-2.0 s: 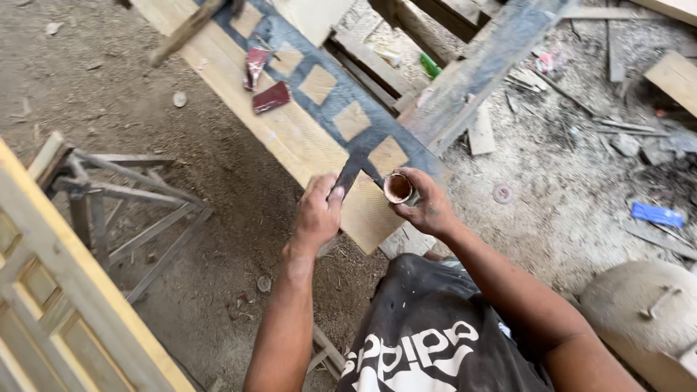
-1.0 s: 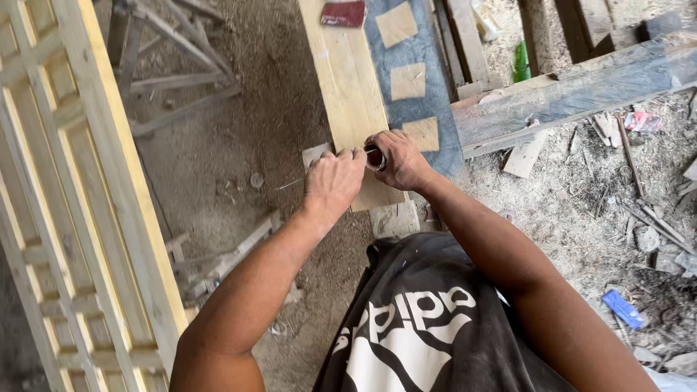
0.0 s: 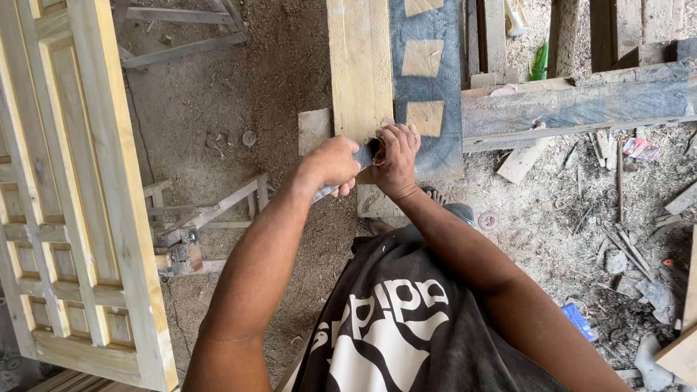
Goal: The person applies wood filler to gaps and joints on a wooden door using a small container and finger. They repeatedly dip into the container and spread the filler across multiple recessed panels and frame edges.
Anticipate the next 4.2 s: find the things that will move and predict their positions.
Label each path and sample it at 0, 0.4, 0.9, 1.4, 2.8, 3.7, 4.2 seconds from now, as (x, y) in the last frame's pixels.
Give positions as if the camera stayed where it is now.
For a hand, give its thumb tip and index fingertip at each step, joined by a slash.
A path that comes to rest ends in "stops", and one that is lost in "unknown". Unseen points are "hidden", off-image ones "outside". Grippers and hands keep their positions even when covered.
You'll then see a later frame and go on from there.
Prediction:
small round container of wood filler: (378, 151) (392, 144) (415, 157) (396, 173) (217, 325) (140, 362) (166, 382)
long flat dark metal blade: (344, 172) (326, 161) (354, 135) (364, 138) hidden hidden hidden
left hand: (356, 166)/(358, 155) (353, 145)/(362, 135) (373, 133)/(369, 104) (387, 215)/(382, 180) (216, 350)/(210, 332) (152, 382)/(151, 364) outside
right hand: (372, 151)/(382, 126) (391, 156)/(402, 119) (392, 165)/(425, 136) (382, 187)/(395, 155) (223, 329)/(203, 326) (153, 360)/(129, 369) (173, 385)/(156, 382)

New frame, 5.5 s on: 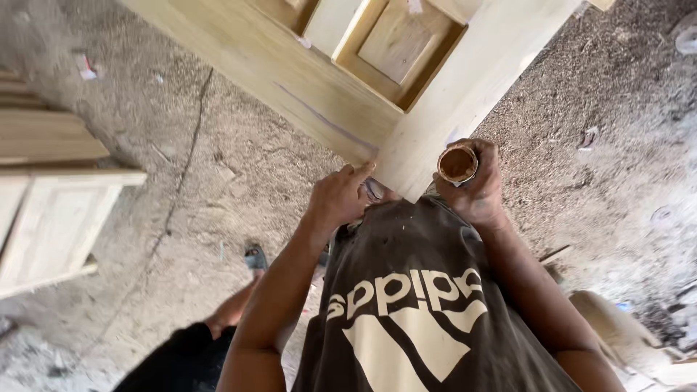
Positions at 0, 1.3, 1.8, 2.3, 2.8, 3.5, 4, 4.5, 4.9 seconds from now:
small round container of wood filler: (457, 164) (445, 113) (415, 118) (237, 37) outside outside outside stops
left hand: (363, 187)/(373, 157) (306, 85)/(332, 61) (278, 64)/(296, 48) (148, 7)/outside outside outside outside outside outside
right hand: (441, 168)/(470, 145) (421, 100)/(469, 97) (395, 94)/(431, 94) (213, 32)/(246, 14) outside outside outside outside outside

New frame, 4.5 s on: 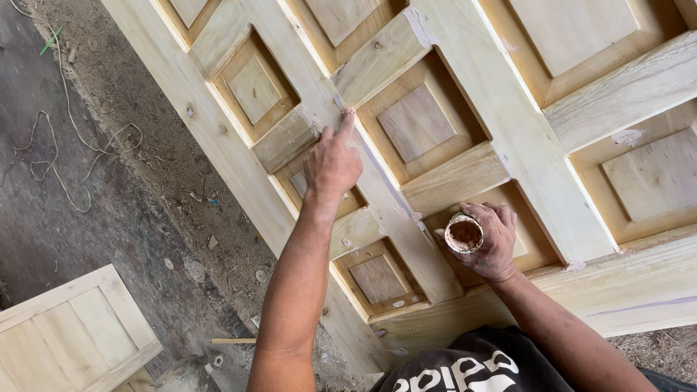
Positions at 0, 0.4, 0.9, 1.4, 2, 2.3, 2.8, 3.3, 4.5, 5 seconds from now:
small round container of wood filler: (464, 235) (464, 236) (462, 237) (400, 278) (251, 357) (238, 341) (190, 269) (169, 198) (276, 288) (247, 246)
left hand: (349, 151)/(345, 110) (353, 119)/(349, 80) (383, 97)/(386, 68) (368, 322)/(366, 288) outside/(243, 361) (229, 383)/(228, 348) (190, 298)/(194, 271) (148, 229)/(173, 198) (275, 175)/(295, 192) (247, 158)/(266, 174)
right hand: (438, 230)/(463, 204) (438, 235)/(464, 208) (439, 232)/(464, 207) (399, 284)/(402, 262) (251, 366)/(245, 345) (238, 349)/(233, 331) (192, 271)/(190, 261) (170, 204)/(171, 189) (275, 272)/(284, 293) (245, 229)/(257, 248)

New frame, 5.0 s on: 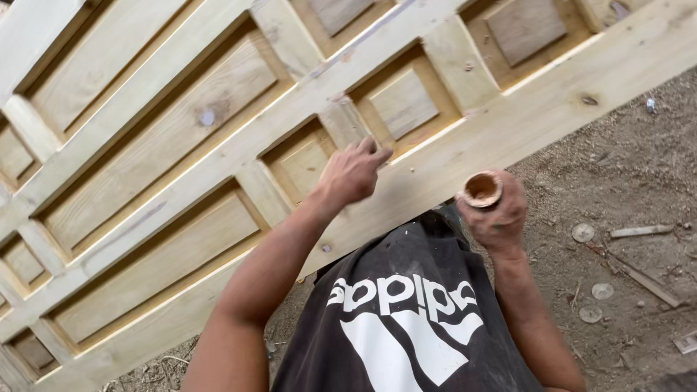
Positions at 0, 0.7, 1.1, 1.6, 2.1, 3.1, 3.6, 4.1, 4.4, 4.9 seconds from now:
small round container of wood filler: (482, 191) (353, 208) (393, 184) (400, 169) (387, 180) (361, 196) (362, 192) (383, 182) stops
left hand: (370, 170)/(390, 156) (351, 241)/(363, 211) (328, 224)/(305, 204) (333, 210)/(305, 202) (327, 203)/(292, 194) (366, 214)/(373, 197) (355, 219)/(365, 198) (336, 209)/(303, 203) stops
right hand: (459, 194)/(485, 176) (351, 208)/(349, 189) (387, 191)/(385, 166) (396, 178)/(390, 152) (385, 190)/(375, 163) (363, 203)/(352, 184) (363, 199)/(355, 176) (383, 189)/(377, 166) stops

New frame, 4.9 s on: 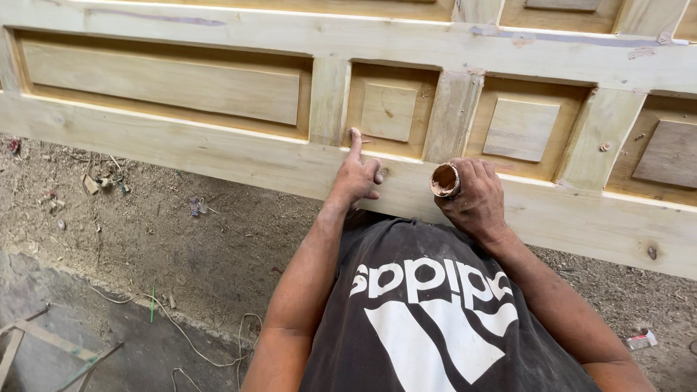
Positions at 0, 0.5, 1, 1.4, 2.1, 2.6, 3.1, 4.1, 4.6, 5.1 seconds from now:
small round container of wood filler: (445, 181) (444, 183) (446, 183) (448, 183) (447, 186) (446, 187) (447, 189) (436, 178) (441, 170) (421, 166)
left hand: (378, 167)/(351, 133) (367, 171)/(348, 133) (370, 171)/(361, 140) (366, 165)/(352, 137) (371, 166)/(350, 132) (380, 173)/(366, 139) (380, 171)/(371, 138) (416, 205)/(423, 181) (424, 201)/(442, 178) (330, 100)/(320, 63)
right hand: (439, 190)/(450, 167) (437, 191)/(450, 166) (439, 191)/(451, 169) (439, 192)/(452, 169) (440, 192)/(451, 169) (439, 197)/(451, 172) (440, 198)/(452, 176) (428, 183)/(439, 160) (436, 171)/(453, 152) (410, 167)/(433, 151)

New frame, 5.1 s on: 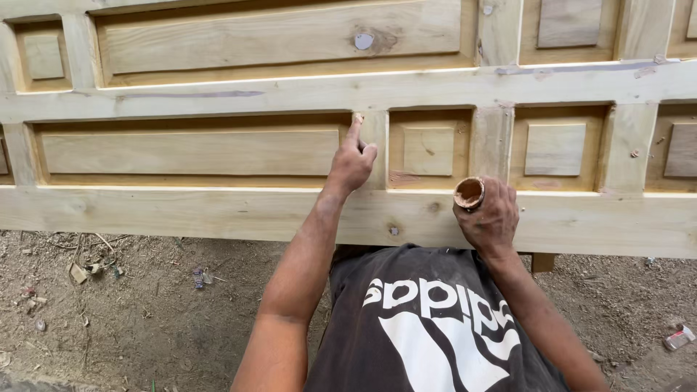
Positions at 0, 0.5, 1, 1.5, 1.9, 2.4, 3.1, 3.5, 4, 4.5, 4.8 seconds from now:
small round container of wood filler: (469, 194) (479, 202) (498, 190) (490, 163) (503, 167) (519, 173) (521, 173) (520, 170) (521, 149) stops
left hand: (373, 146)/(355, 115) (401, 141)/(375, 106) (450, 176)/(451, 158) (492, 193)/(488, 174) (480, 142)/(489, 127) (474, 84)/(467, 50) (491, 84)/(491, 39) (482, 84)/(480, 47) (510, 181)/(515, 145) (473, 177)/(511, 132) (474, 187)/(506, 157)
right hand: (458, 197)/(480, 178) (465, 207)/(489, 190) (487, 191)/(504, 173) (487, 166)/(502, 143) (495, 170)/(515, 150) (507, 176)/(531, 155) (509, 175)/(534, 153) (509, 176)/(532, 152) (501, 156)/(528, 132) (516, 155)/(529, 138) (515, 158)/(534, 142)

